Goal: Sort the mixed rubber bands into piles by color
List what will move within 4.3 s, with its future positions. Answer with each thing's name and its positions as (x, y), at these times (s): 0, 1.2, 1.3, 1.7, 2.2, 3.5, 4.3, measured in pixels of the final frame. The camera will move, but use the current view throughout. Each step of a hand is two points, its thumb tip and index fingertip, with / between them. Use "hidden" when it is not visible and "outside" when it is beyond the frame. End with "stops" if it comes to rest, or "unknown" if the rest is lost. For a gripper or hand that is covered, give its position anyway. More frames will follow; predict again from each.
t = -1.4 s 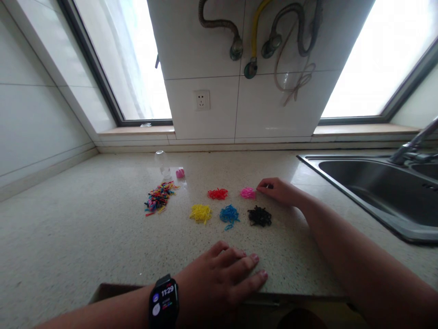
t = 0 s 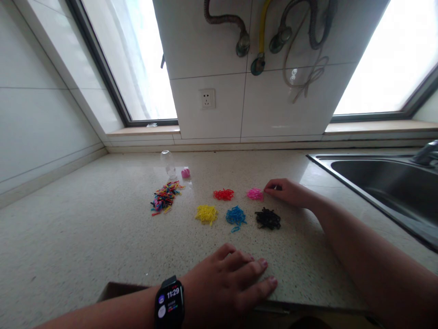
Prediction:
left hand: (258, 306)/(276, 283) (258, 311)/(273, 285) (257, 314)/(270, 283) (196, 194)/(200, 198) (164, 185)/(164, 186) (165, 183)/(164, 185) (169, 184)/(168, 186)

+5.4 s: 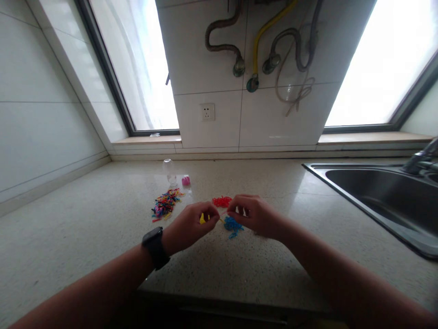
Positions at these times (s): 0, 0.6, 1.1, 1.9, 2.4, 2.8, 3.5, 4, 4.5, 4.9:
yellow rubber band: (222, 220) (204, 213) hidden hidden hidden hidden hidden hidden hidden hidden
pink rubber band: (225, 214) (248, 197) hidden hidden hidden hidden hidden hidden hidden hidden
black rubber band: hidden hidden hidden hidden hidden hidden hidden hidden (165, 195) (182, 195)
left hand: (218, 218)/(217, 221) (203, 212)/(203, 214) (200, 210)/(204, 211) (202, 211)/(203, 210) (174, 188)/(174, 190) (169, 196)/(168, 197) (166, 201)/(162, 203) (166, 202)/(161, 203) (168, 196)/(163, 198) (183, 194)/(178, 197)
right hand: (230, 214)/(230, 216) (250, 198)/(251, 199) (255, 198)/(255, 200) (261, 195)/(260, 197) (261, 196)/(259, 198) (259, 196)/(260, 199) (259, 198)/(259, 200) (258, 198)/(259, 201) (258, 198)/(259, 201) (257, 192)/(256, 195)

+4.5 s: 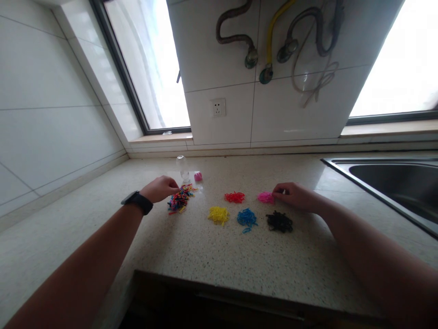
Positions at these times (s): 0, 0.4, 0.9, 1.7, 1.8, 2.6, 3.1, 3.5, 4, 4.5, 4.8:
black rubber band: (180, 190) (195, 190) (235, 207) (237, 205) (239, 203) (276, 214) hidden hidden hidden hidden hidden
red rubber band: hidden (196, 189) (234, 208) (232, 207) (232, 206) (231, 208) (230, 202) (224, 184) (231, 191) stops
left hand: (183, 191)/(177, 193) (197, 189)/(192, 192) (234, 207)/(231, 212) (234, 206)/(230, 211) (233, 206)/(230, 210) (232, 208)/(230, 210) (230, 204)/(228, 206) (222, 187)/(221, 188) (232, 192)/(232, 194) (209, 215)/(211, 217) (176, 188)/(176, 190)
right hand: (273, 194)/(274, 197) (272, 189)/(271, 191) (240, 209)/(241, 208) (243, 208)/(244, 209) (246, 205)/(246, 205) (279, 213)/(282, 215) (280, 208)/(282, 211) (279, 194)/(277, 195) (277, 195)/(272, 193) stops

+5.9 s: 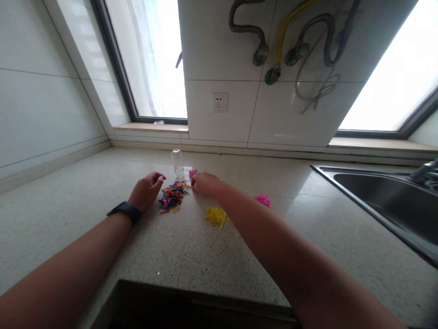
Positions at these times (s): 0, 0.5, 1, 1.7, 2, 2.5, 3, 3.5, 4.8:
yellow rubber band: (190, 187) (192, 183) (190, 183) (190, 186) (195, 182) (262, 184) (224, 209) hidden hidden
left hand: (163, 178)/(165, 180) (164, 178)/(166, 180) (165, 179)/(166, 181) (165, 179)/(167, 180) (165, 179)/(167, 181) (165, 181)/(168, 182) (168, 181)/(168, 183) (168, 182)/(168, 185) (188, 197)/(187, 198)
right hand: (194, 189)/(193, 187) (197, 184)/(197, 184) (192, 181)/(194, 182) (196, 187)/(192, 183) (196, 182)/(196, 181) (264, 180)/(262, 185) (226, 209)/(227, 211) (252, 190)/(250, 191) (265, 188)/(264, 191)

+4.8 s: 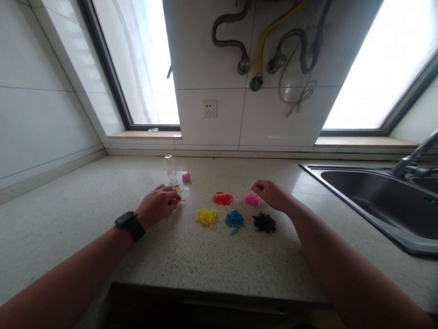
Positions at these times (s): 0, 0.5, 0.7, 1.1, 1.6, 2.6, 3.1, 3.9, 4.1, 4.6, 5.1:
red rubber band: (180, 198) (213, 224) (220, 228) (239, 254) (236, 246) (220, 193) hidden hidden hidden hidden hidden
left hand: (180, 201)/(180, 202) (215, 221)/(214, 221) (219, 230)/(217, 228) (228, 255)/(232, 253) (226, 246)/(230, 248) (218, 200)/(221, 192) (216, 199)/(221, 195) (238, 291)/(243, 284) (238, 293)/(244, 285) (237, 295)/(243, 284) (238, 298)/(242, 285)
right hand: (254, 188)/(253, 191) (251, 190)/(251, 194) (251, 191)/(251, 194) (251, 192)/(250, 195) (251, 192)/(250, 196) (251, 193)/(251, 196) (252, 192)/(251, 195) (251, 193)/(250, 195) (250, 192)/(249, 195) (218, 186)/(213, 187) (183, 197)/(187, 194)

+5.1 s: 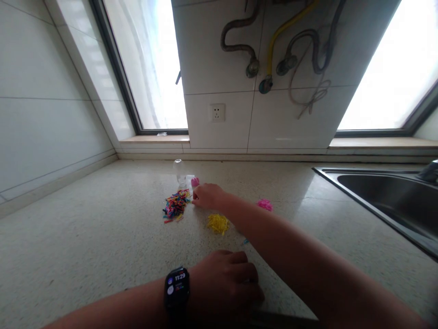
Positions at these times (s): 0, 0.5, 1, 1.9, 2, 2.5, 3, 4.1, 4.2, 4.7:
yellow rubber band: hidden (192, 201) (213, 198) (233, 207) (229, 220) (221, 228) hidden hidden hidden hidden
blue rubber band: hidden hidden hidden hidden hidden hidden hidden (191, 200) (193, 198) (214, 199)
left hand: (256, 314)/(260, 300) (257, 313)/(256, 300) (257, 310)/(260, 300) (255, 311)/(261, 301) (254, 311)/(261, 299) (255, 312)/(260, 299) (254, 301)/(261, 291) (193, 200)/(194, 201) (195, 198)/(195, 199) (214, 197)/(213, 194)
right hand: (193, 202)/(196, 199) (195, 201)/(196, 200) (216, 197)/(215, 198) (238, 210)/(237, 211) (232, 218)/(232, 219) (224, 231)/(225, 231) (265, 190)/(265, 194) stops

